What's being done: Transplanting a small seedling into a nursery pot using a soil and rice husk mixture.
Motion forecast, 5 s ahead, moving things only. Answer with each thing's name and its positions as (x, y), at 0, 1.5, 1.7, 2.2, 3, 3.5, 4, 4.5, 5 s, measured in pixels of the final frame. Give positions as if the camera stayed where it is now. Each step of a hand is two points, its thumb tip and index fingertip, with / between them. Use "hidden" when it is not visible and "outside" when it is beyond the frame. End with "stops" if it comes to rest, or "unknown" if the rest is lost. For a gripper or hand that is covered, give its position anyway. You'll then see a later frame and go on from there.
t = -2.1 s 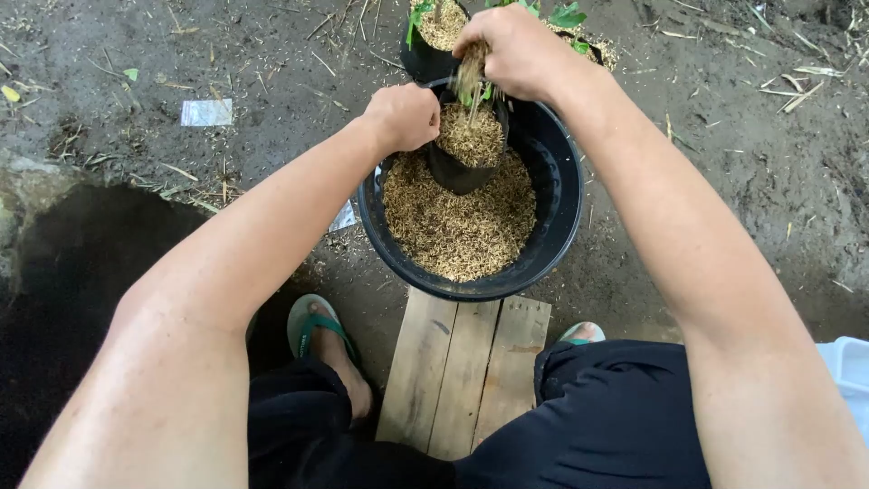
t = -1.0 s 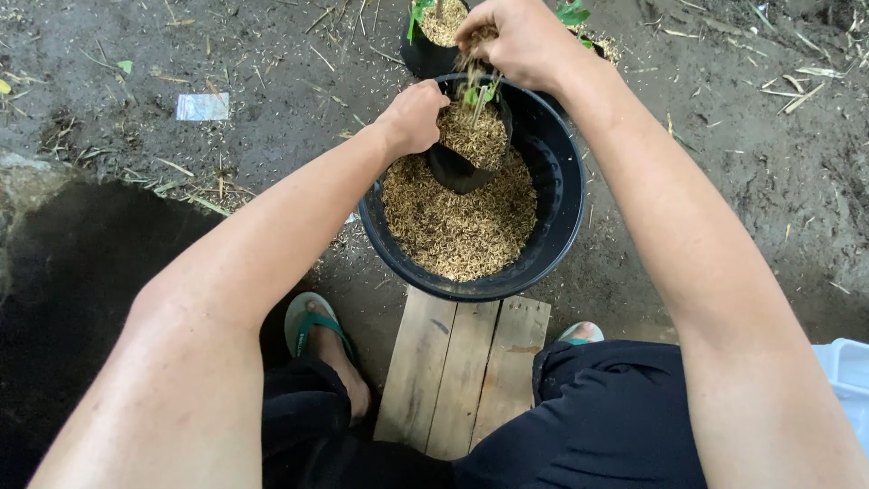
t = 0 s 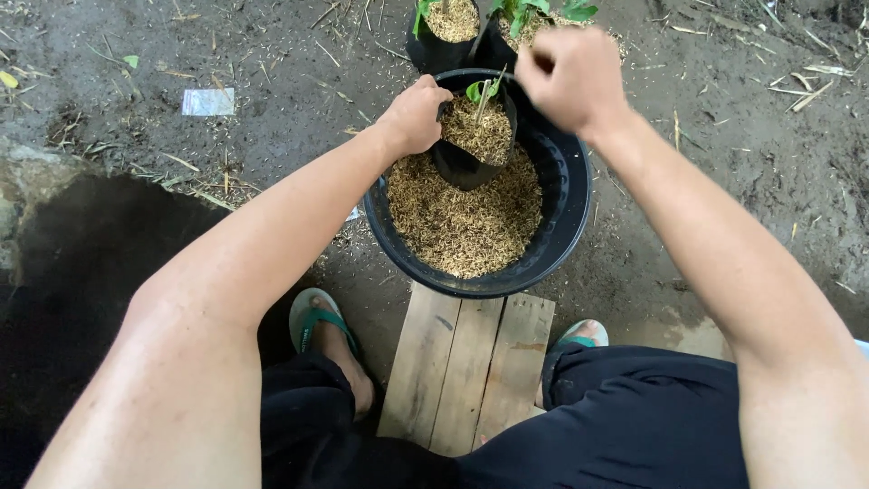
left hand: (420, 120)/(450, 93) (447, 139)/(457, 86) (441, 132)/(451, 103) (430, 129)/(447, 93) (438, 129)/(450, 91) (466, 137)/(457, 89) (474, 127)/(460, 91) (467, 108)/(459, 95) (473, 105)/(459, 113)
right hand: (523, 49)/(547, 85) (505, 91)/(467, 88) (483, 83)/(464, 80) (475, 73)/(463, 69) (524, 52)/(484, 29) (470, 151)/(509, 121) (497, 119)/(515, 127) (490, 105)/(515, 131) (498, 108)/(506, 131)

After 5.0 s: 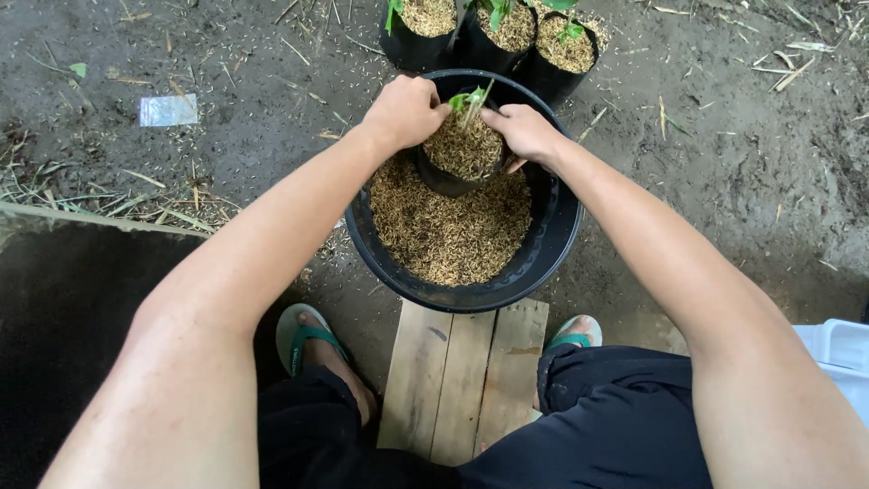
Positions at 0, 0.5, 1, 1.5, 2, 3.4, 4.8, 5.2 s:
left hand: (451, 107)/(437, 115) (422, 103)/(404, 124) (425, 103)/(419, 110) (426, 113)/(426, 89) (414, 97)/(412, 112) (445, 142)/(404, 84) (446, 171)/(399, 74) (438, 146)/(402, 80)
right hand: (479, 110)/(488, 133) (464, 118)/(483, 109) (486, 106)/(483, 128) (475, 142)/(484, 136) (471, 109)/(472, 120) (449, 151)/(481, 128) (468, 157)/(467, 138) (473, 147)/(477, 130)

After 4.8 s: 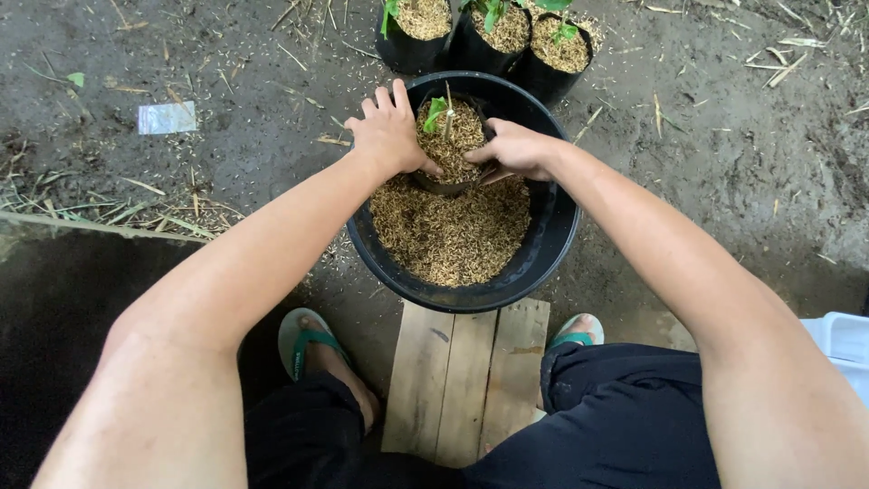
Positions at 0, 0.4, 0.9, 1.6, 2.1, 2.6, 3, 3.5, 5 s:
left hand: (444, 173)/(395, 77) (436, 148)/(399, 83) (442, 125)/(402, 80) (447, 120)/(393, 78) (440, 108)/(394, 81) (443, 91)/(399, 91) (419, 117)/(398, 94) (416, 132)/(397, 95) (442, 147)/(390, 83)
right hand: (466, 159)/(464, 139) (471, 149)/(474, 132) (461, 137)/(470, 133) (449, 111)/(491, 106) (461, 108)/(479, 109) (457, 102)/(473, 126) (471, 119)/(484, 108) (464, 135)/(477, 111) (451, 163)/(479, 123)

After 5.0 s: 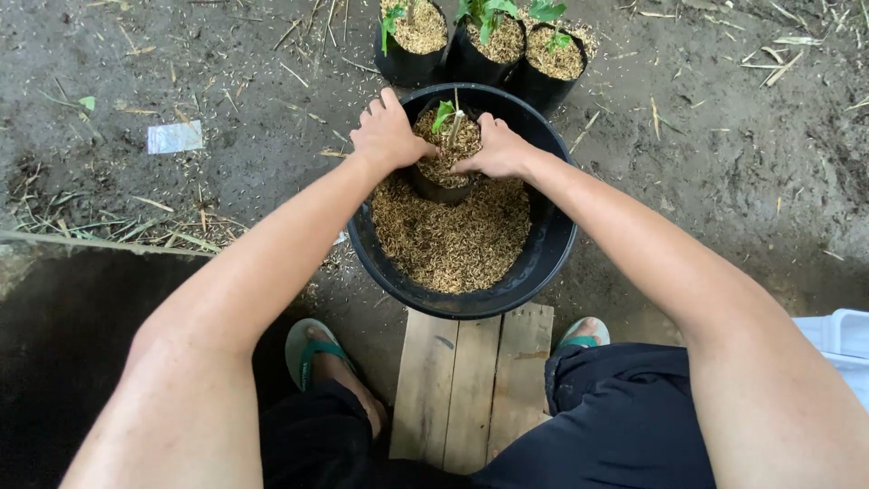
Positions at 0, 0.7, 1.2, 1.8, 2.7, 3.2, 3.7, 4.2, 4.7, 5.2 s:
left hand: (440, 156)/(388, 95) (425, 159)/(389, 101) (433, 174)/(390, 100) (439, 130)/(389, 98) (441, 139)/(381, 84) (431, 124)/(392, 99) (428, 121)/(387, 109) (420, 116)/(385, 106) (412, 116)/(396, 131) (412, 117)/(394, 131)
right hand: (449, 171)/(476, 131) (440, 178)/(477, 119) (435, 168)/(478, 115) (446, 145)/(474, 120) (445, 134)/(486, 113) (438, 125)/(473, 138) (458, 122)/(475, 129) (469, 135)/(487, 151) (476, 217)/(486, 168) (434, 275)/(400, 228)

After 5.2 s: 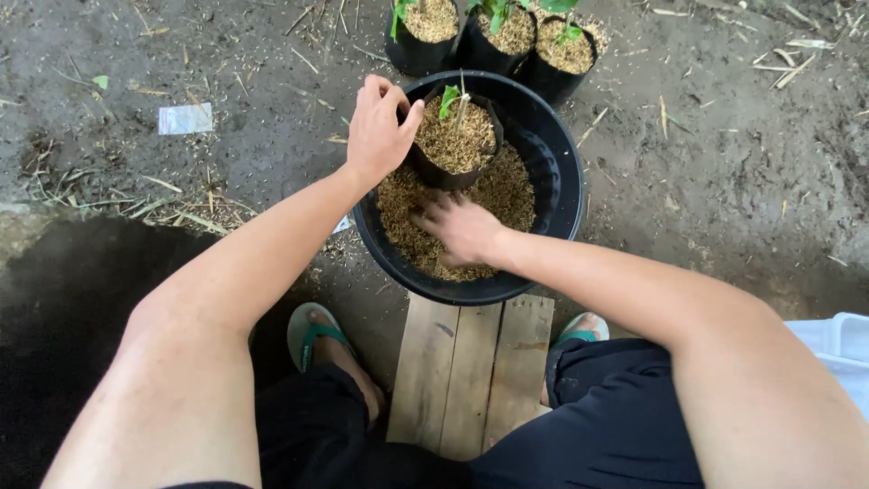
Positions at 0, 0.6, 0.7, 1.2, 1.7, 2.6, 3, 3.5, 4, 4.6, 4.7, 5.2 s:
left hand: (421, 103)/(403, 117) (422, 110)/(408, 119) (420, 108)/(407, 119) (415, 111)/(403, 122) (412, 112)/(400, 123) (408, 114)/(398, 122) (408, 112)/(396, 120) (399, 107)/(391, 119) stops
right hand: (437, 262)/(405, 215) (466, 251)/(446, 240) (466, 251)/(448, 233) (476, 133)/(473, 109) (475, 84)/(463, 74) (450, 54)/(443, 61) (488, 131)/(454, 138) (433, 273)/(407, 240) (482, 259)/(455, 253) (454, 130)/(445, 105) (451, 131)/(439, 104) (454, 71)/(431, 76)

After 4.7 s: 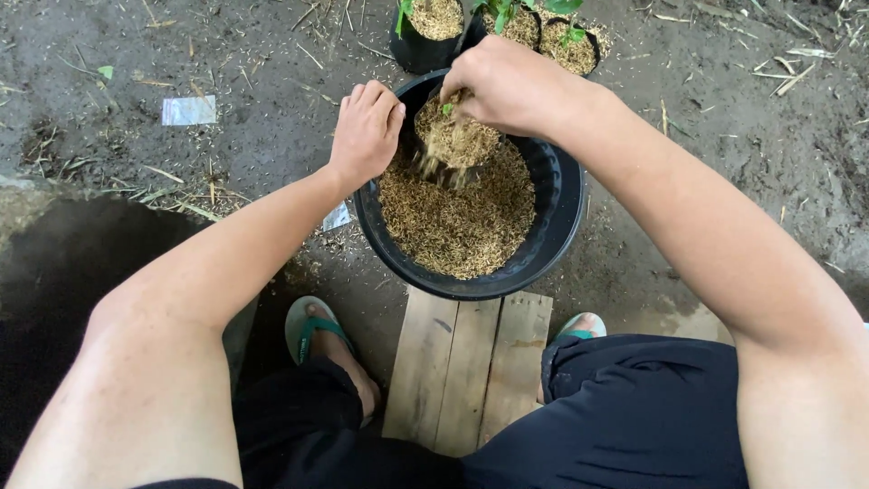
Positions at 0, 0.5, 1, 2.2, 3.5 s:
left hand: (402, 104)/(392, 116) (402, 104)/(393, 115) (401, 104)/(393, 115) (402, 107)/(394, 117) (410, 131)/(397, 129)
right hand: (454, 125)/(442, 99) (459, 66)/(435, 71) (449, 73)/(467, 62) unknown

